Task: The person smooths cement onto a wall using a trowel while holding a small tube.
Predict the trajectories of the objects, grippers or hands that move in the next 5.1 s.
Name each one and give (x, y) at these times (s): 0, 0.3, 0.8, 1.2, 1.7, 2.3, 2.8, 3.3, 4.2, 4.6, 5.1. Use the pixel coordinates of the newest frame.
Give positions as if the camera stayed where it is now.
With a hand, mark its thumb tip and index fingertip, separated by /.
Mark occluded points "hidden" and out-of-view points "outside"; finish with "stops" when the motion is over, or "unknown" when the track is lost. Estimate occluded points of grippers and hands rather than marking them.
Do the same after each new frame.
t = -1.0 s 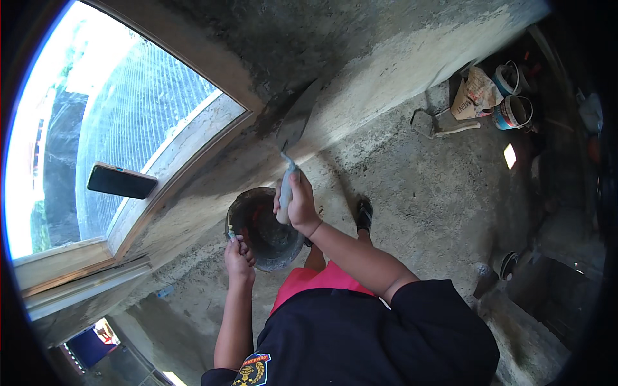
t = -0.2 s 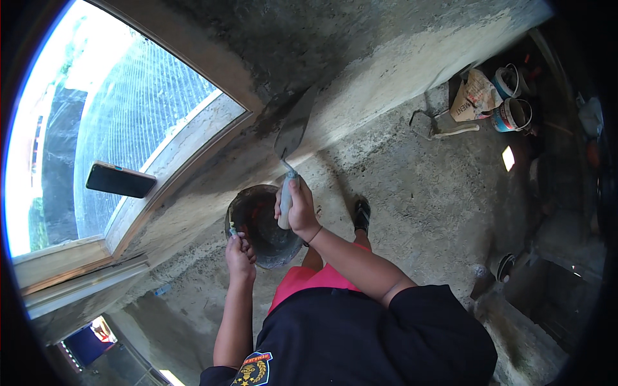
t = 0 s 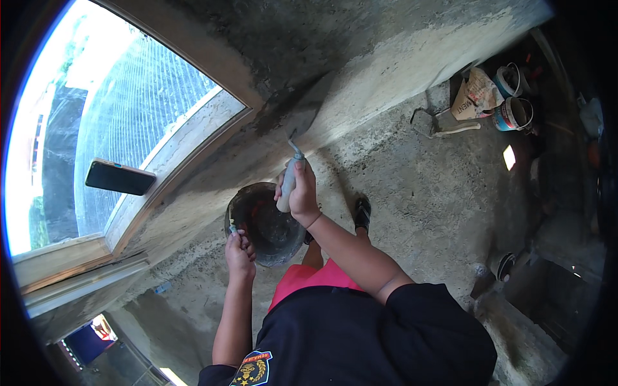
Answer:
metal trowel with pale handle: (293, 139) (283, 148) (298, 139) (293, 143) (287, 144) (261, 163) (251, 160) (248, 203) (330, 187) (336, 182) (332, 200)
black cement bucket with tube-grip handle: (265, 224) (261, 225) (268, 217) (283, 204) (283, 205) (289, 209) (289, 210) (282, 216) (297, 218) (309, 221) (305, 217)
left hand: (234, 232)/(242, 232) (233, 232)/(240, 233) (244, 218)/(252, 220) (251, 209)/(260, 211) (261, 206)/(265, 199) (266, 214)/(263, 208) (274, 224)/(269, 215) (268, 219)/(271, 217) (272, 206)/(283, 204) (288, 199)/(300, 196) (293, 190)/(305, 189)
right hand: (298, 164)/(289, 171) (291, 172)/(279, 179) (301, 158)/(287, 167) (298, 165)/(284, 173) (296, 168)/(276, 176) (269, 186)/(252, 196) (258, 184)/(243, 190) (270, 226)/(256, 233) (364, 172)/(356, 168) (347, 166)/(348, 165) (342, 189)/(343, 186)

